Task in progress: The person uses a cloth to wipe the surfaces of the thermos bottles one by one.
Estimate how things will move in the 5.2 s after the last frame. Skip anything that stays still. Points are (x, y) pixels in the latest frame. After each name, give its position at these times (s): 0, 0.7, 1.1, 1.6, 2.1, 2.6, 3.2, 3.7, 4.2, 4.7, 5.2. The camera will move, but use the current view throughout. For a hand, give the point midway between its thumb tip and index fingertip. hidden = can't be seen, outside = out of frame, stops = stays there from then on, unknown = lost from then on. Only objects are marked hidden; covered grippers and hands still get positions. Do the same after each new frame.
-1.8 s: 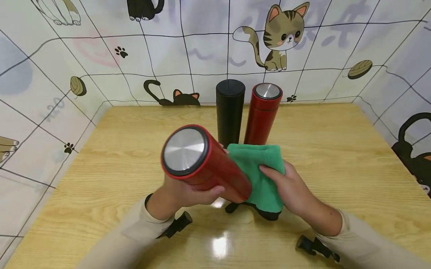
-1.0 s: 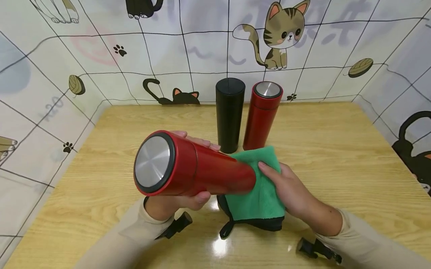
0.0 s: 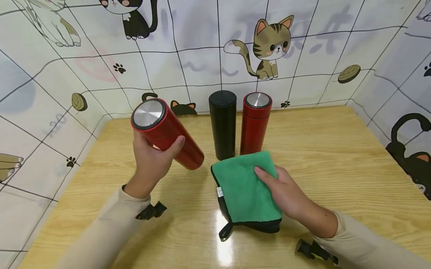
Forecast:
red thermos bottle: (172, 137) (167, 131) stops
black thermos bottle: (224, 126) (224, 126) (224, 126) (224, 126) (224, 125) (213, 143) (234, 179) stops
green cloth: (246, 191) (249, 187) (252, 182) (253, 178) (254, 178) (257, 174) (269, 165) (263, 171) (264, 167) stops
left hand: (173, 121) (168, 115) (161, 112) (211, 114) (224, 107) (214, 127) (241, 165) (237, 166) stops
right hand: (254, 169) (255, 167) (258, 163) (260, 160) (261, 159) (265, 159) (273, 158) (255, 168) (258, 166) (257, 169) (259, 166)

